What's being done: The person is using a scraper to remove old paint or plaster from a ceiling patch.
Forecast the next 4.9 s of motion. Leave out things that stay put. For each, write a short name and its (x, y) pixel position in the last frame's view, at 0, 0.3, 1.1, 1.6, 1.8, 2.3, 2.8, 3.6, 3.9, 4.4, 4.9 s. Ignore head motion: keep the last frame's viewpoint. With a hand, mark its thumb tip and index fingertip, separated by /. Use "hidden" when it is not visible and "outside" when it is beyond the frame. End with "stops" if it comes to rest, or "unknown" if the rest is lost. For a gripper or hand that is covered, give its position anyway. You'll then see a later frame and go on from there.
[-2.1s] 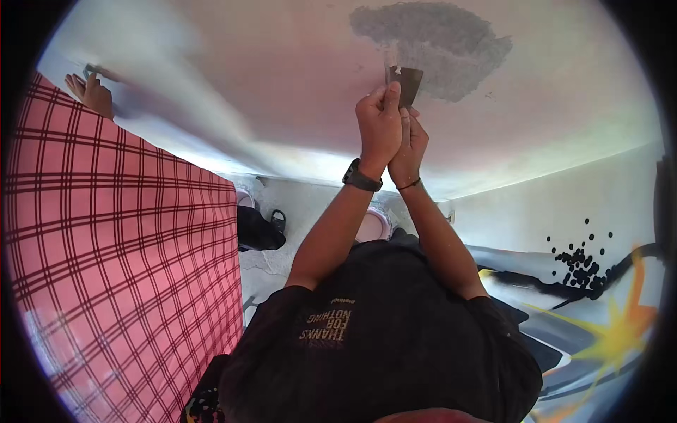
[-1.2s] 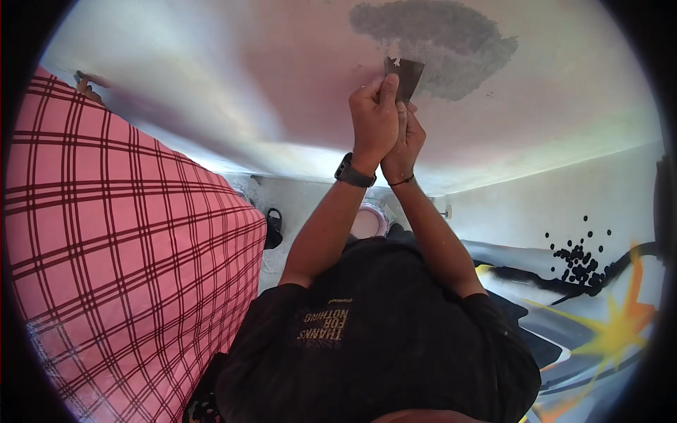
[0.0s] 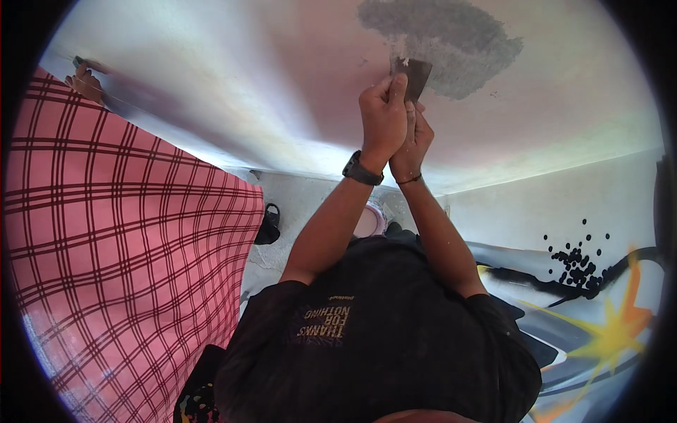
metal paint scraper: (415, 82) (422, 88) (402, 105) (402, 109) (398, 106) (386, 97) (367, 72) (328, 77) (327, 78) (322, 75) (338, 69)
left hand: (404, 75)/(411, 101) (410, 86)/(417, 106) (392, 97)/(401, 113) (392, 102)/(400, 122) (388, 98)/(395, 116) (375, 89)/(386, 106) (352, 62)/(366, 83) (317, 76)/(325, 97) (322, 73)/(328, 88) (317, 68)/(322, 86) (332, 63)/(336, 84)
right hand: (408, 108)/(392, 109) (415, 115)/(399, 114) (395, 124)/(382, 126) (394, 128)/(382, 126) (391, 125)/(379, 122) (381, 116)/(370, 116) (361, 97)/(347, 98) (333, 78)/(341, 84) (328, 59)/(329, 58) (328, 57)/(327, 56) (345, 52)/(342, 58)

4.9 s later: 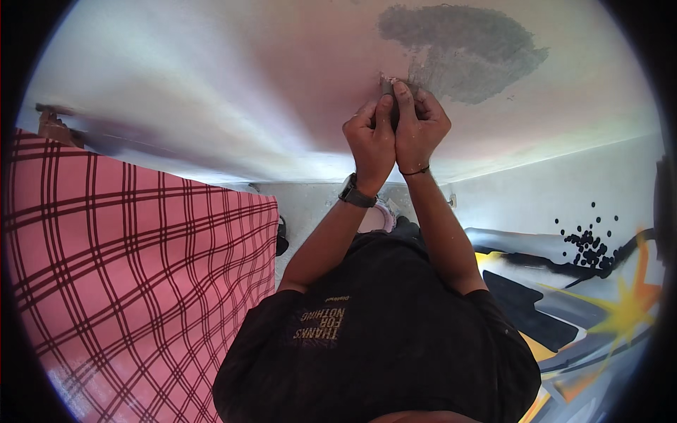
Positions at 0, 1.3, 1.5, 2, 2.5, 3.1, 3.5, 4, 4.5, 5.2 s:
metal paint scraper: (392, 104) (424, 106) (419, 111) (403, 101) (399, 154) (403, 127) (409, 95) (420, 80) (424, 80) (463, 93)
left hand: (386, 97)/(388, 117) (417, 97)/(416, 120) (412, 103)/(415, 122) (395, 90)/(400, 106) (391, 154)/(393, 166) (395, 150)/(403, 155) (401, 140)/(413, 134) (369, 127)/(375, 118) (320, 80)/(305, 69) (363, 85)/(350, 72)
right hand: (402, 87)/(397, 92) (433, 88)/(430, 87) (429, 93)/(425, 91) (412, 81)/(409, 81) (426, 107)/(420, 109) (406, 112)/(391, 115) (407, 87)/(396, 97) (415, 69)/(404, 84) (410, 71)/(450, 69) (450, 84)/(472, 99)

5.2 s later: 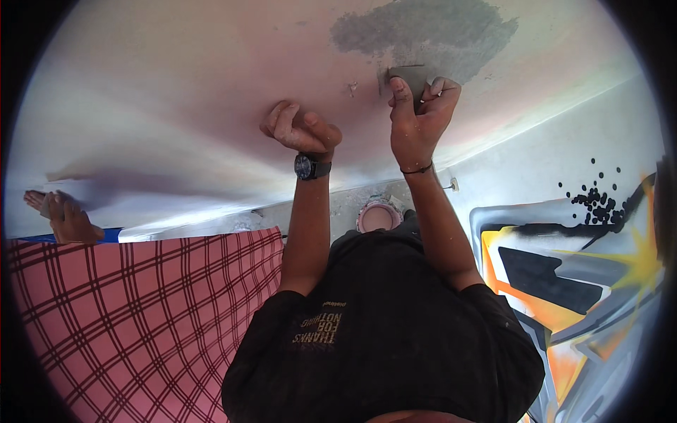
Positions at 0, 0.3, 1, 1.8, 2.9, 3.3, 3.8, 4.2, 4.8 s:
metal paint scraper: (413, 87) (425, 97) (417, 111) (411, 105) (410, 98) (410, 107) (389, 117) (384, 122) (383, 125)
left hand: (309, 112)/(293, 104) (328, 116)/(313, 110) (413, 122)/(422, 135) (405, 118)/(422, 133) (401, 109)/(419, 118) (404, 118)/(417, 134) (385, 133)/(404, 142) (380, 136)/(400, 149) (381, 139)/(402, 147)
right hand: (396, 82)/(424, 89) (410, 90)/(435, 101) (422, 102)/(429, 120) (417, 95)/(426, 116) (415, 84)/(429, 112) (414, 94)/(418, 111) (394, 106)/(413, 136) unknown

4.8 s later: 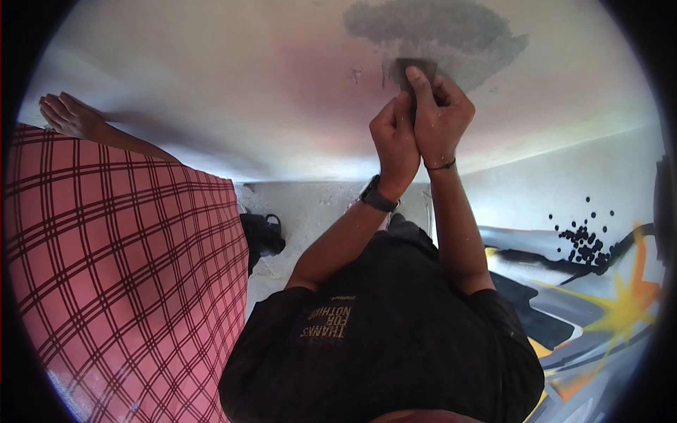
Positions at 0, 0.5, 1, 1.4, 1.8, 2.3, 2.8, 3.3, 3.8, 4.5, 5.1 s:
metal paint scraper: (407, 82) (401, 73) (388, 101) (390, 103) (392, 97) (393, 92) (392, 84) (395, 97) (394, 102) (393, 98) (397, 102)
left hand: (402, 94)/(419, 110) (394, 88)/(408, 108) (383, 112)/(395, 125) (383, 109)/(394, 127) (386, 107)/(401, 118) (388, 101)/(402, 119) (387, 93)/(403, 111) (389, 104)/(404, 119) (388, 107)/(402, 122) (388, 105)/(402, 121) (390, 110)/(404, 126)
right hand: (416, 70)/(419, 88) (408, 61)/(423, 97) (394, 90)/(400, 109) (395, 88)/(401, 109) (398, 86)/(405, 107) (400, 82)/(404, 99) (399, 76)/(404, 93) (400, 88)/(406, 109) (400, 90)/(407, 111) (401, 86)/(406, 109) (402, 92)/(408, 113)

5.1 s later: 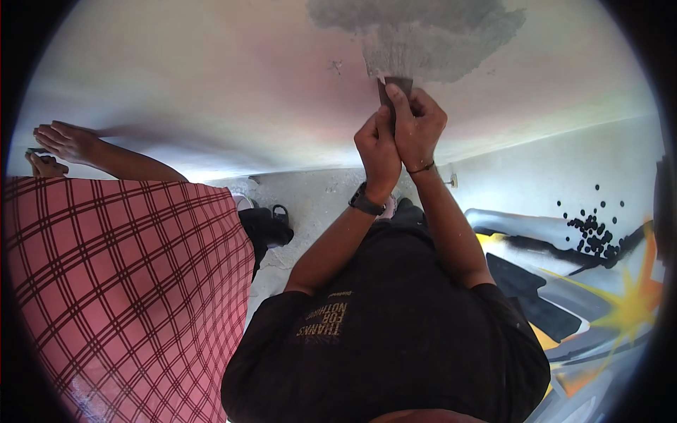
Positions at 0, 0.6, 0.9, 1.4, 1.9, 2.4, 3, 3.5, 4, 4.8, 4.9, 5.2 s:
metal paint scraper: (388, 98) (387, 92) (381, 97) (386, 100) (387, 101) (387, 91) (394, 107) (389, 125) (395, 110) (396, 98) stops
left hand: (382, 107)/(398, 123) (379, 97)/(397, 114) (373, 102)/(392, 115) (378, 107)/(395, 121) (381, 106)/(394, 122) (380, 96)/(394, 116) (392, 107)/(400, 122) (387, 129)/(394, 144) (387, 92)/(395, 104) (385, 82)/(400, 91) stops
right hand: (393, 87)/(401, 109) (392, 77)/(399, 99) (385, 82)/(394, 102) (390, 88)/(397, 108) (391, 88)/(400, 110) (394, 77)/(398, 97) (402, 98)/(400, 95) (441, 94)/(431, 84) (393, 146)/(381, 144) (396, 133)/(397, 112) (395, 133)/(395, 112) (392, 130)/(391, 109)

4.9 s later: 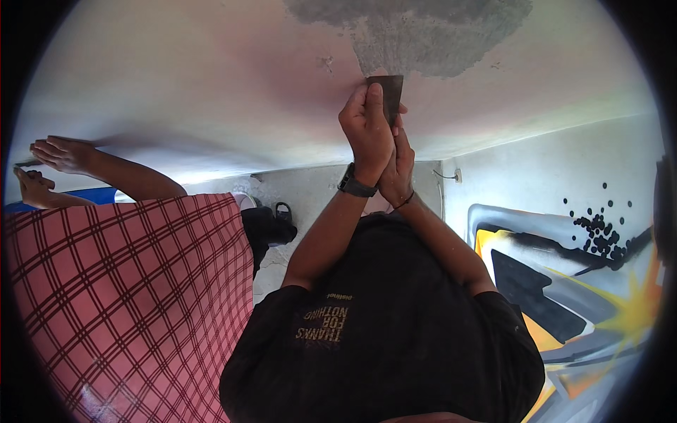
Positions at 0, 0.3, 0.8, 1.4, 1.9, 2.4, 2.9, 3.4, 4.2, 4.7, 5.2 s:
metal paint scraper: (388, 100) (387, 100) (390, 95) (390, 84) (397, 84) (392, 87) (393, 85) (398, 89) (393, 89) (397, 92) (390, 91)
left hand: (375, 85)/(391, 94) (374, 82)/(389, 94) (377, 77)/(390, 92) (378, 67)/(391, 82) (386, 69)/(400, 83) (382, 71)/(395, 90) (382, 69)/(396, 88) (386, 70)/(400, 91) (379, 70)/(394, 91) (386, 76)/(400, 97) (377, 76)/(391, 99)
right hand: (390, 136)/(389, 113) (386, 133)/(385, 111) (389, 129)/(389, 104) (387, 121)/(385, 97) (389, 123)/(389, 98) (391, 126)/(384, 104) (386, 124)/(385, 100) (387, 128)/(389, 99) (382, 128)/(382, 102) (385, 133)/(387, 106) (378, 133)/(379, 109)

